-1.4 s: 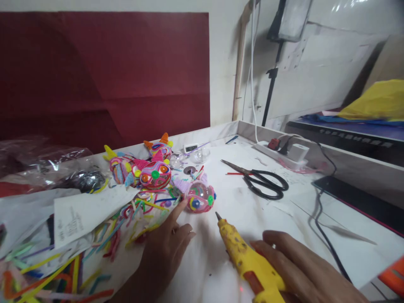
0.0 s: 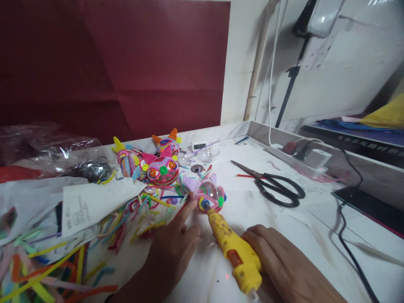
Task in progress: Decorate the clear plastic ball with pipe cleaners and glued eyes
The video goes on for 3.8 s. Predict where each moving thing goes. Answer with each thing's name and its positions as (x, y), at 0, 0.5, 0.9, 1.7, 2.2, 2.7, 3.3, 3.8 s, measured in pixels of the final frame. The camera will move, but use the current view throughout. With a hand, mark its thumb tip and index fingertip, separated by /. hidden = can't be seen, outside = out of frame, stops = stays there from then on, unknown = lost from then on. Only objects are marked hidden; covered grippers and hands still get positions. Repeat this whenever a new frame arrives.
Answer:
right hand: (253, 273)/(239, 246) (260, 256)/(241, 246) (257, 283)/(239, 245) (261, 276)/(242, 247) (255, 274)/(240, 248) (253, 268)/(240, 247) (259, 273)/(241, 246) (257, 273)/(241, 245)

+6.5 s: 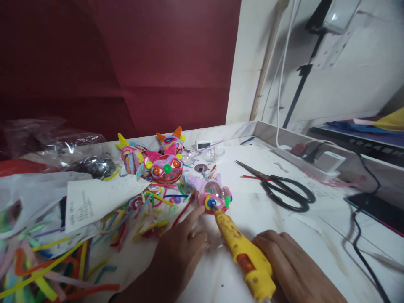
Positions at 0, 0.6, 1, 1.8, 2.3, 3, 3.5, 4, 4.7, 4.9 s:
yellow hot glue gun: hidden hidden hidden (247, 256) (246, 255) (250, 263) (247, 261) (255, 277) (246, 287) (249, 297)
left hand: (202, 237)/(206, 235) (201, 238)/(204, 238) (205, 239)/(206, 242) (205, 240)/(207, 244) (205, 240)/(207, 245) (204, 240)/(208, 246) (199, 238)/(210, 241) (199, 233)/(209, 233) (207, 219)/(208, 217) (217, 220)/(214, 218)

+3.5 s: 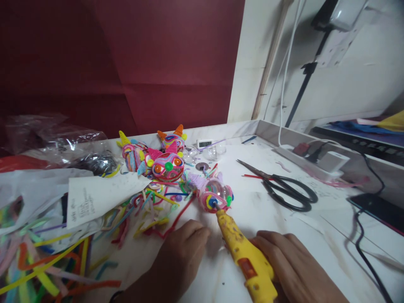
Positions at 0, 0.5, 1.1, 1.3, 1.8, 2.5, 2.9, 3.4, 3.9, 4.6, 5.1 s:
yellow hot glue gun: (249, 260) (257, 276) (246, 285) (250, 294) stops
left hand: (200, 236)/(212, 240) (201, 231)/(210, 232) (209, 217)/(210, 215) (219, 218)/(216, 216) (236, 241)/(228, 232) (214, 222)/(210, 210) (202, 220)/(209, 198) (204, 223)/(213, 200) (203, 222)/(213, 201) (204, 223)/(213, 202) (203, 216)/(205, 203)
right hand: (268, 278)/(250, 248) (272, 301)/(258, 262) outside/(251, 268) (286, 288)/(266, 266) (247, 239)/(237, 246) (234, 220)/(234, 225) (220, 207)/(221, 212) (219, 206)/(219, 209) (219, 205)/(219, 210) (224, 206)/(221, 207) (253, 212)/(246, 216)

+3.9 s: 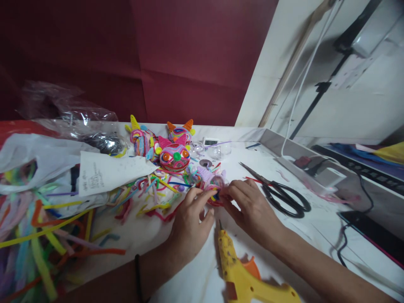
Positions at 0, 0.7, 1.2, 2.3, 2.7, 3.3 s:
left hand: (205, 210)/(217, 193) (205, 211)/(217, 194) (206, 205)/(210, 194) (210, 204)/(203, 194) (208, 202)/(196, 184) (213, 204)/(194, 179)
right hand: (223, 197)/(222, 201) (230, 197)/(226, 198) (252, 209)/(245, 212) (226, 202)/(226, 197) (249, 211)/(239, 202) (227, 194)/(224, 189)

